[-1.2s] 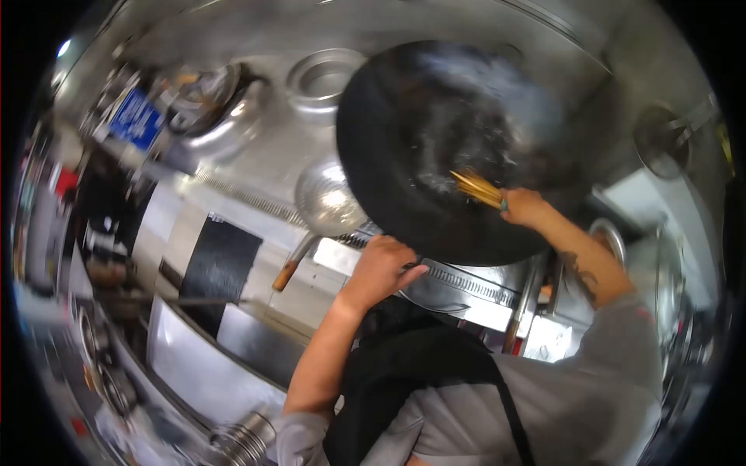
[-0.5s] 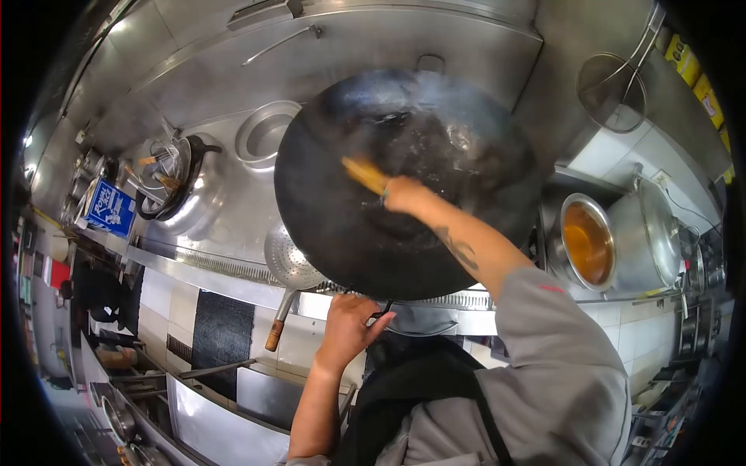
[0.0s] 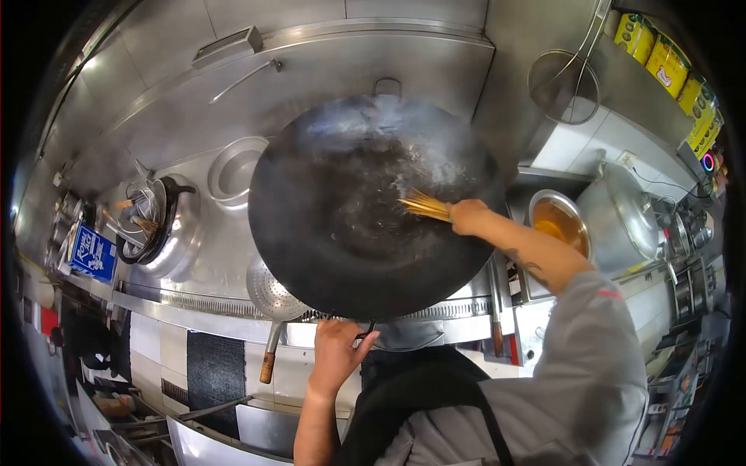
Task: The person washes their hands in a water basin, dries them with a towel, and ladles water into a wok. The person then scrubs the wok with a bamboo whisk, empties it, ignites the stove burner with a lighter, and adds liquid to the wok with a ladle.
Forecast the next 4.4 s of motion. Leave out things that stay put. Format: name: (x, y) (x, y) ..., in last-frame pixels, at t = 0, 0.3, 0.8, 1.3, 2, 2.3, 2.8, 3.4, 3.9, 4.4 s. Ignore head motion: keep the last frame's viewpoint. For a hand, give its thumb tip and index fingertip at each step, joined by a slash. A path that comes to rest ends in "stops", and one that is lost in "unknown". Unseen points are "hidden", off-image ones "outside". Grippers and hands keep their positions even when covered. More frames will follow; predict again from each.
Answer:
large black wok: (375, 207) (374, 212) (380, 207) (372, 191) (350, 203) (344, 198) (357, 169) (401, 158) (451, 162) (458, 169)
bamboo whisk brush: (432, 207) (396, 133) (399, 244) (494, 228) (479, 266) (487, 262) (502, 255) (517, 253) (507, 265) (506, 264)
left hand: (378, 335)/(362, 337) (385, 339)/(371, 343) (374, 340)/(360, 343) (272, 297)/(273, 294) (223, 247)/(229, 254) (215, 221)/(221, 230) (267, 102)/(264, 117) (471, 26)/(459, 38) (624, 111)/(619, 123) (627, 121)/(623, 129)
right hand: (458, 220)/(454, 206) (408, 158)/(410, 152) (428, 260)/(420, 254) (498, 267)/(504, 249) (480, 314)/(494, 287) (485, 304)/(499, 280) (495, 295)/(507, 273) (505, 289)/(516, 272) (494, 297)/(503, 282) (493, 297)/(501, 283)

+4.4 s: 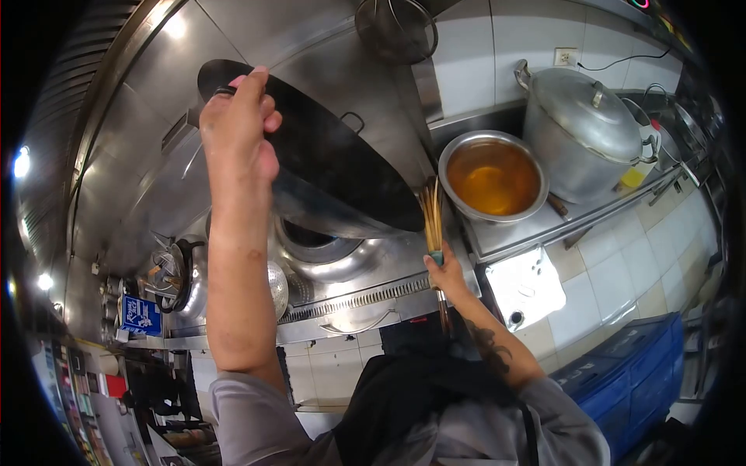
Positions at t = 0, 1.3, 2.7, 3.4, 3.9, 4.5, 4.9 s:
large black wok: (324, 161) (320, 212) stops
bamboo whisk brush: (432, 223) (410, 263) (410, 278) stops
long steel ladle: (442, 291) (442, 291) (283, 163) (166, 191) (171, 192) (195, 169) (208, 181)
steel swivel faucet spout: (199, 152) (199, 152) (199, 152) (199, 152) (200, 149) (206, 150) (215, 161)
left hand: (263, 69)/(257, 84) (271, 315)/(277, 316) (298, 323)/(291, 320) (236, 388)/(229, 384) (242, 377)/(235, 372) (234, 342)/(225, 334) (237, 346)/(226, 338)
right hand: (426, 260)/(441, 243) (412, 284)/(421, 263) (333, 243)/(331, 212) (179, 189)/(175, 184) (183, 185)/(177, 185) (225, 158)/(203, 162) (220, 197)/(226, 174)

